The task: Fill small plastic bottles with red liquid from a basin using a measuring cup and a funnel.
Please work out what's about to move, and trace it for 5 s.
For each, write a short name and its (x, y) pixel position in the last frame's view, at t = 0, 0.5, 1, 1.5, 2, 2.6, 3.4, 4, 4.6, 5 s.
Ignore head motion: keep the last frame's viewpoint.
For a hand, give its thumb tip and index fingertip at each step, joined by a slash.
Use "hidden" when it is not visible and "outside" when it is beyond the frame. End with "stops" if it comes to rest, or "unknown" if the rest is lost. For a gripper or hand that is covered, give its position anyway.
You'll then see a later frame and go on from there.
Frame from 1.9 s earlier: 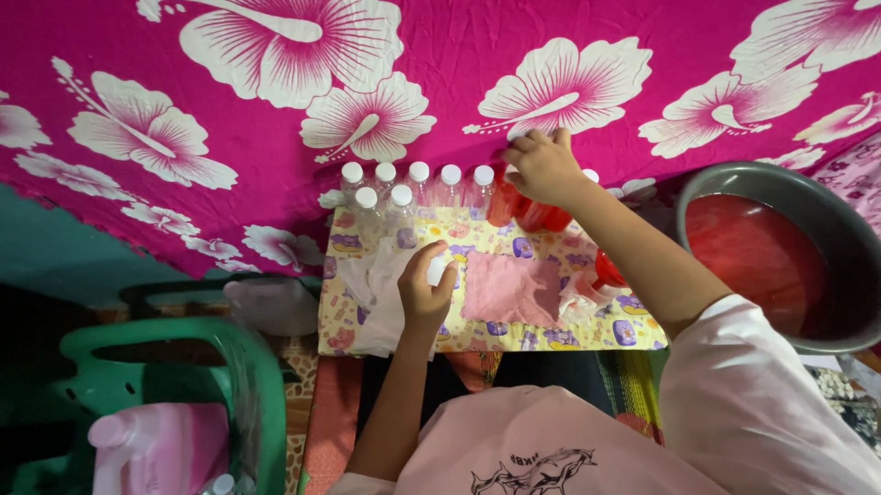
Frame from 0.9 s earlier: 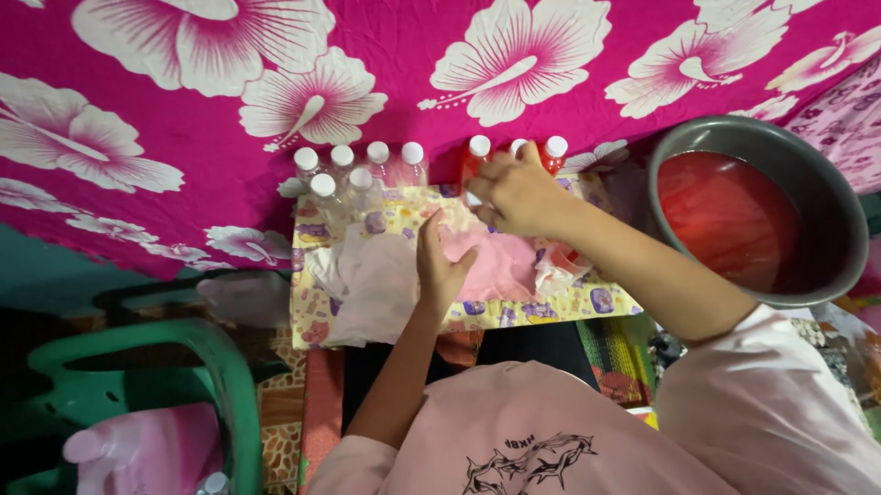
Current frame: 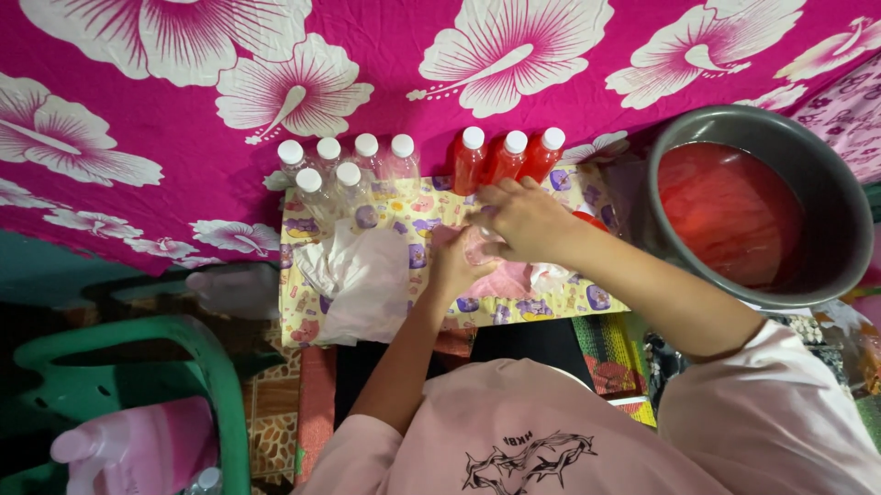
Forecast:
white bottle cap: (494, 196) (508, 200) (509, 212) (510, 223) (510, 223) (510, 223) (510, 223) hidden hidden hidden
red plastic funnel: (591, 224) (591, 224) (591, 224) (591, 224) (591, 224) (601, 232) (575, 245) (516, 202) (497, 214) (490, 224)
right hand: (489, 254)/(480, 223) (508, 214)/(497, 202) (512, 225)/(512, 217) (630, 242)/(632, 262) (616, 257)/(606, 267) (624, 252)/(618, 264) (600, 268)/(600, 275) (558, 222)/(553, 233) (539, 224)/(534, 238) (554, 221)/(539, 228)

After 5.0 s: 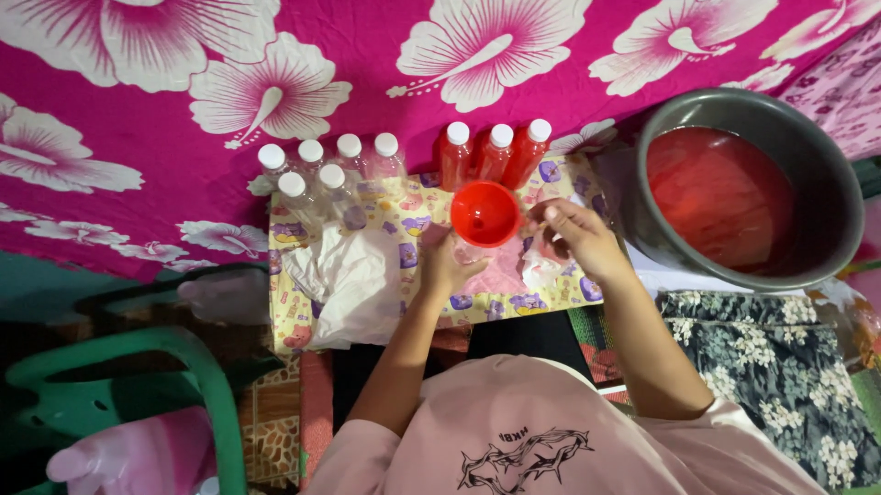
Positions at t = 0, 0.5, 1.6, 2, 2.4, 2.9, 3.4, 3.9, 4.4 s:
clear measuring cup: (553, 242) (553, 242) (567, 243) (566, 240) (569, 240) (571, 242) (595, 231) (608, 227) (617, 228)
left hand: (491, 262)/(467, 228) (491, 265)/(469, 235) (494, 270)/(466, 224) (533, 304)/(527, 276) (538, 270)/(530, 256) (527, 266)/(525, 253) (530, 268)/(531, 251) (523, 269)/(518, 238) (538, 277)/(543, 215)
right hand: (546, 209)/(531, 218) (600, 245)/(598, 258) (586, 243)/(586, 257) (589, 244)/(589, 256) (590, 244)/(591, 256) (595, 247)/(595, 259) (621, 238)/(612, 254) (638, 235)/(626, 251) (647, 236)/(638, 252)

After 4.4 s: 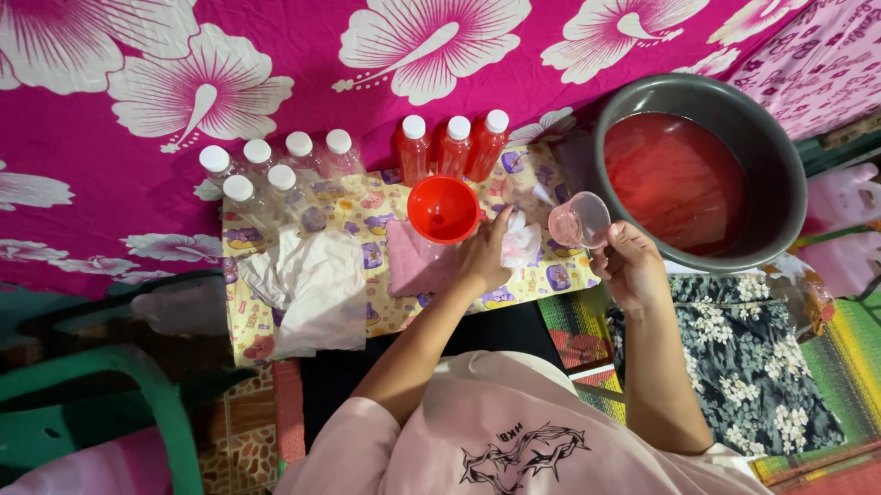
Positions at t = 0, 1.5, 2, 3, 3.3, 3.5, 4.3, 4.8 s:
clear measuring cup: (580, 221) (657, 162) (656, 167) (652, 170) (651, 173) (650, 170) stops
left hand: (511, 270)/(512, 208) (407, 274)/(402, 268) (435, 272)/(432, 217) (451, 252)/(426, 211) (437, 257)/(430, 224) (446, 255)/(427, 220) (453, 254)/(426, 211) (448, 260)/(426, 213)
right hand: (613, 225)/(605, 241) (679, 165)/(682, 179) (672, 170)/(675, 182) (675, 171)/(668, 186) (675, 173)/(670, 187) stops

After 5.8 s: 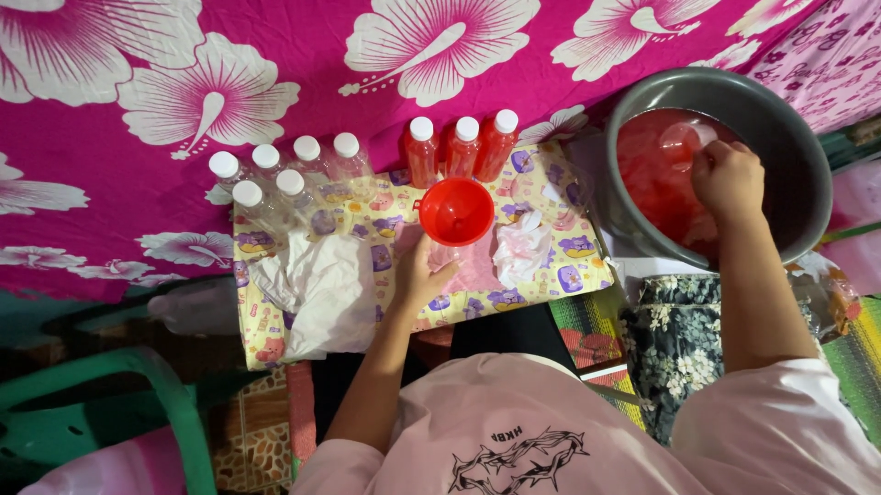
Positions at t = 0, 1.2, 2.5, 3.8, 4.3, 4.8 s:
clear measuring cup: (686, 146) (661, 170) (655, 171) (702, 152) (743, 117) (717, 135)
right hand: (701, 154)/(701, 155) (681, 173)/(682, 175) (684, 170)/(682, 183) (734, 163)/(733, 178) (763, 155)/(769, 139) (750, 153)/(744, 159)

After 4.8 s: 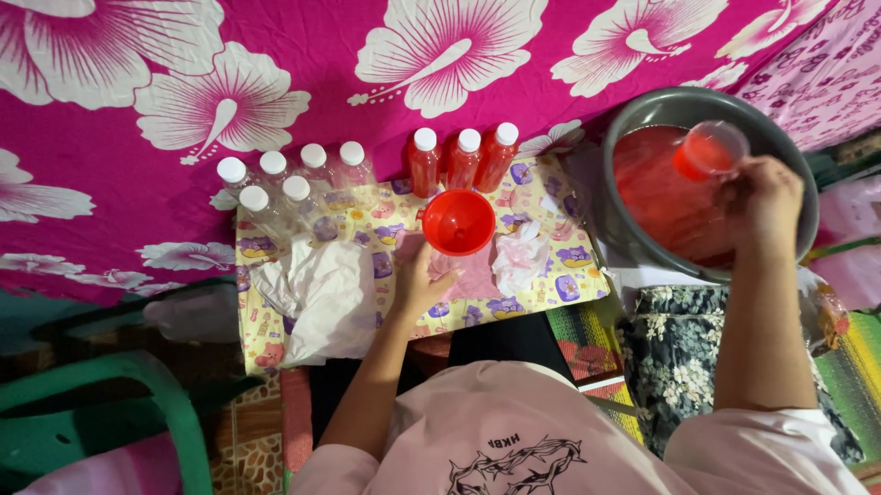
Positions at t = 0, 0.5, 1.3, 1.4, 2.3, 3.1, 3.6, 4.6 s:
clear measuring cup: (709, 151) (725, 154) (510, 138) (502, 137) (486, 138) (477, 149) stops
left hand: (461, 270)/(446, 241) (462, 267)/(446, 247) (460, 269)/(439, 233) (460, 268)/(439, 232) (462, 265)/(442, 237) (469, 271)/(439, 221) (475, 260)/(440, 214) (460, 264)/(419, 213)
right hand: (741, 169)/(735, 175) (761, 167)/(757, 183) (553, 132)/(547, 150) (543, 129)/(538, 149) (525, 130)/(524, 151) (512, 139)/(512, 161) (510, 142)/(509, 165) (510, 147)/(510, 168)

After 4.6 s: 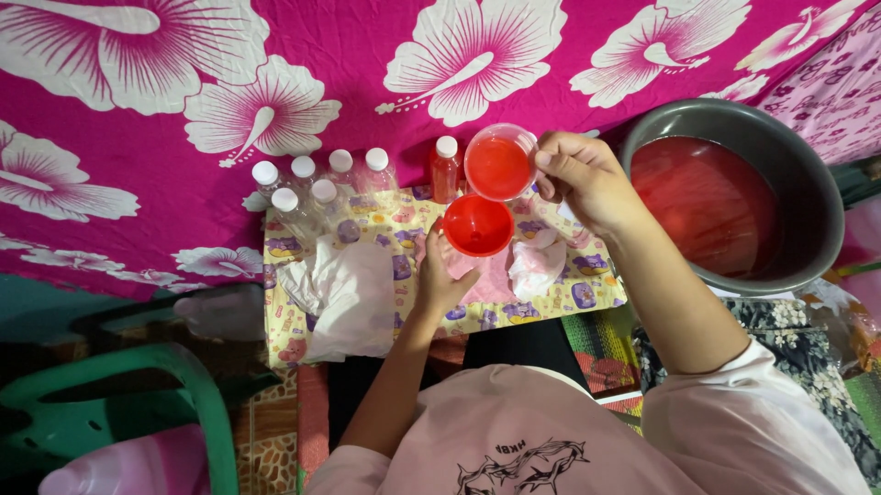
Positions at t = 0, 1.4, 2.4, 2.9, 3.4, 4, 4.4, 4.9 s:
left hand: (480, 270)/(441, 220) (476, 279)/(459, 243) (473, 280)/(463, 242) stops

